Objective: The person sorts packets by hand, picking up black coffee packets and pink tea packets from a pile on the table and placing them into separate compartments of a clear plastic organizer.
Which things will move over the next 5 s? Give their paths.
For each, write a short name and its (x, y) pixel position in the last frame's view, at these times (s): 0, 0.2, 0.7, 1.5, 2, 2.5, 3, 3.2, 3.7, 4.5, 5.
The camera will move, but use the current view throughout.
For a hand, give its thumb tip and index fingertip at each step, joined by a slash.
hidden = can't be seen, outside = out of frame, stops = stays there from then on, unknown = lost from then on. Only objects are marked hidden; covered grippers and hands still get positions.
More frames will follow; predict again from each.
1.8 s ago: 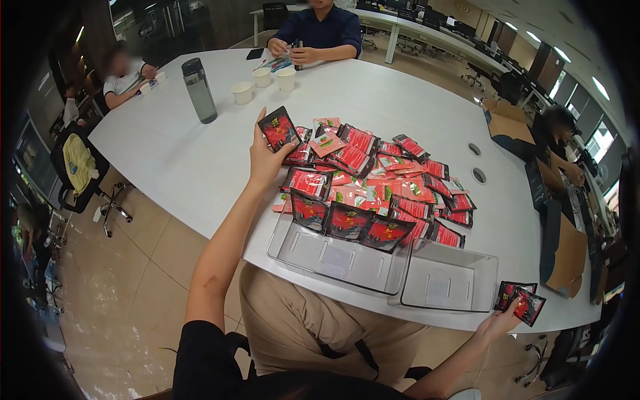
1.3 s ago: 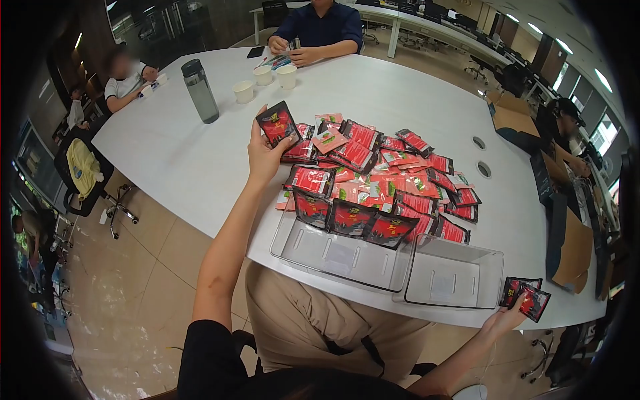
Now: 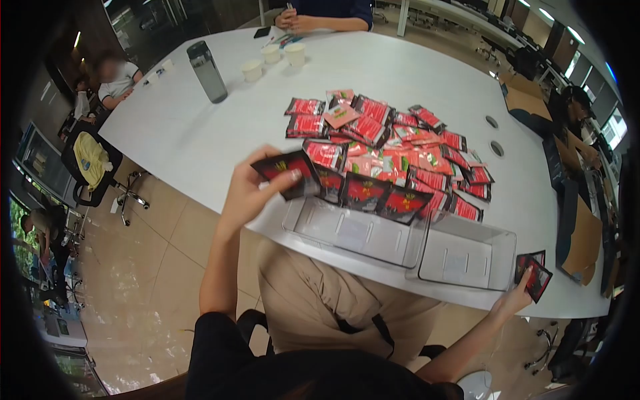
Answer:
black and red coffee packet: (288, 173) (313, 195) (327, 187) (317, 181) (317, 181) (317, 181) (317, 181) (317, 181) hidden hidden hidden
black and red coffee packet: (526, 263) (525, 261) (527, 260) (467, 227) (327, 211) (294, 191) (300, 202) (325, 218) (354, 204) (319, 216) (319, 208)
black and red coffee packet: (535, 279) (535, 279) (532, 275) (484, 251) (449, 241) (426, 229) (393, 225) (396, 217) (393, 222) (392, 210) (394, 207)
left hand: (295, 174)/(292, 163) (317, 207)/(319, 189) (323, 193)/(327, 159) (377, 273)/(387, 220) (308, 237)/(303, 210) (274, 215)/(257, 178) (272, 210)/(253, 172) (315, 215)/(320, 183) (356, 207)/(375, 157) (359, 204)/(365, 168) (332, 213)/(364, 159)
right hand: (529, 268)/(530, 267) (529, 268)/(530, 266) (527, 267)/(532, 266) (471, 254)/(489, 238) (431, 247)/(447, 229) (427, 247)/(447, 224) (409, 231)/(409, 205) (405, 220)/(402, 198) (398, 222)/(398, 164) (395, 218)/(390, 171) (403, 220)/(390, 166)

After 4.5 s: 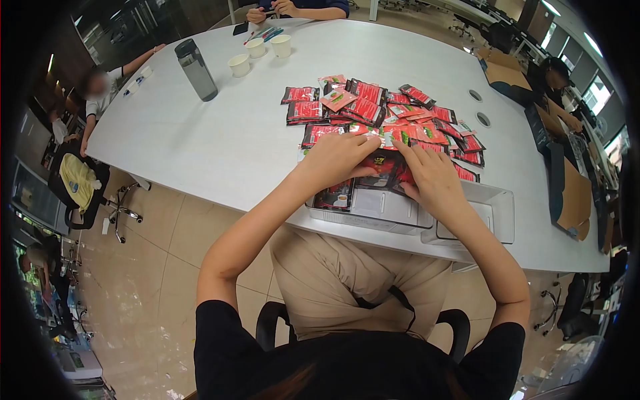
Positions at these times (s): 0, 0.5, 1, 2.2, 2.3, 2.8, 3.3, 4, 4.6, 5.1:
black and red coffee packet: (334, 194) (334, 186) (343, 176) (386, 170) stops
black and red coffee packet: (402, 179) (404, 177) (403, 175) (453, 180) stops
clear plastic organizer bin: (370, 203) (370, 203) (370, 203) (370, 203) (370, 203) (370, 203) (370, 203) (403, 203) (416, 206) (415, 207)
clear plastic organizer bin: (478, 214) (478, 214) (478, 214) (478, 214) (478, 214) (478, 214) (478, 214) (500, 208) stops
left hand: (372, 177)/(374, 143) (348, 188)/(375, 134) (357, 183)/(378, 132) (420, 241)/(433, 224) (426, 244)/(436, 230) (417, 235)/(429, 226) (318, 187)/(298, 163) (367, 201)/(351, 167) (377, 204)/(353, 165) unknown

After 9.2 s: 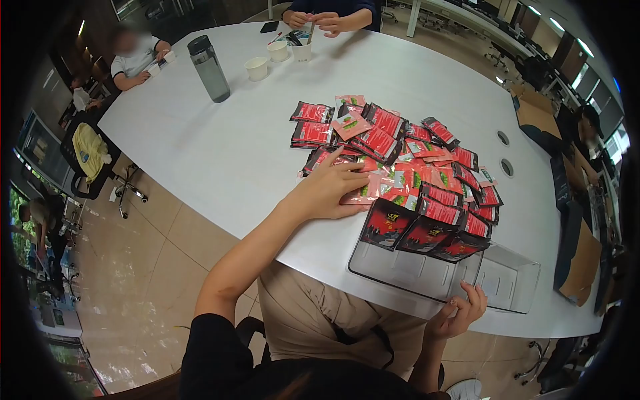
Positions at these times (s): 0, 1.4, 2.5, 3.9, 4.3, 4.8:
pink Cozy tea packet: hidden hidden (430, 172) (546, 230) (516, 254) (500, 255)
pink Cozy tea packet: hidden (359, 136) (330, 137) stops
pink Cozy tea packet: hidden (352, 138) (332, 140) stops
left hand: (358, 207)/(372, 179) (343, 148)/(338, 121) (332, 145)/(323, 133) stops
right hand: (454, 300)/(450, 303) (453, 301)/(449, 301) (431, 190)/(426, 166) (552, 239)/(542, 236) (524, 255)/(533, 229) (509, 262)/(514, 259)

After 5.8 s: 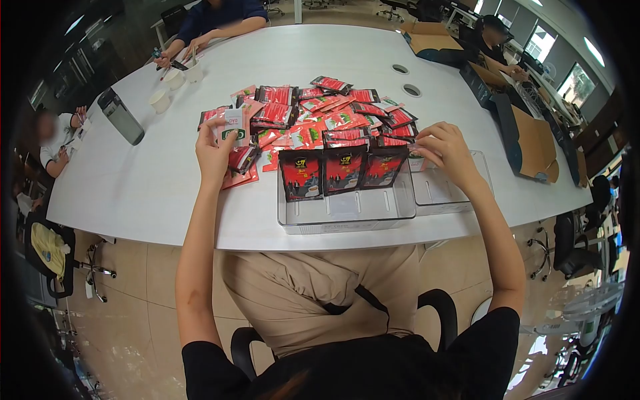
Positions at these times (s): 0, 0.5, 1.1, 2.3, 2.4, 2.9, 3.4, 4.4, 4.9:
pink Cozy tea packet: (231, 128) (232, 129) (215, 141) (453, 172) (448, 171) (444, 163) stops
pink Cozy tea packet: (234, 129) (234, 130) (210, 149) (370, 229) (375, 229) (376, 225) (369, 222) (466, 205) (495, 159)
left hand: (234, 133)/(225, 122) (236, 134)/(225, 124) (219, 159)/(197, 150) (357, 233)/(363, 216) (359, 233)/(367, 217) (361, 229)/(367, 211) (362, 232)/(372, 218) outside unknown
right hand: (420, 153)/(422, 145) (419, 163)/(420, 146) (450, 144)/(449, 126) (464, 175)/(464, 164) (459, 174)/(460, 165) (458, 160)/(465, 146) (462, 160)/(462, 141) (476, 209)/(478, 197) (506, 164)/(509, 150)

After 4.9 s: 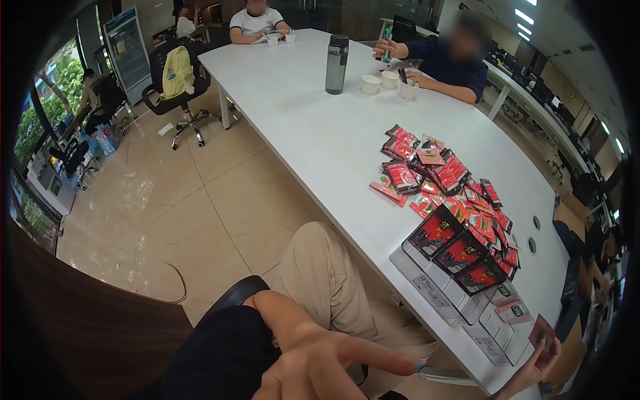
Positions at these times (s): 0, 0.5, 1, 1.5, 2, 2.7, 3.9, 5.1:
pink Cozy tea packet: (542, 335) (540, 343) (535, 331) (526, 324) (522, 321) (518, 318) (521, 330) (522, 324)
left hand: outside (456, 317)/(466, 306) stops
right hand: (545, 344)/(555, 336) (546, 348)/(551, 339) (544, 334)/(546, 333) (533, 324)/(535, 322) (528, 321)/(530, 321) (527, 316)/(528, 314) (528, 338)/(534, 332) (534, 333)/(544, 325)

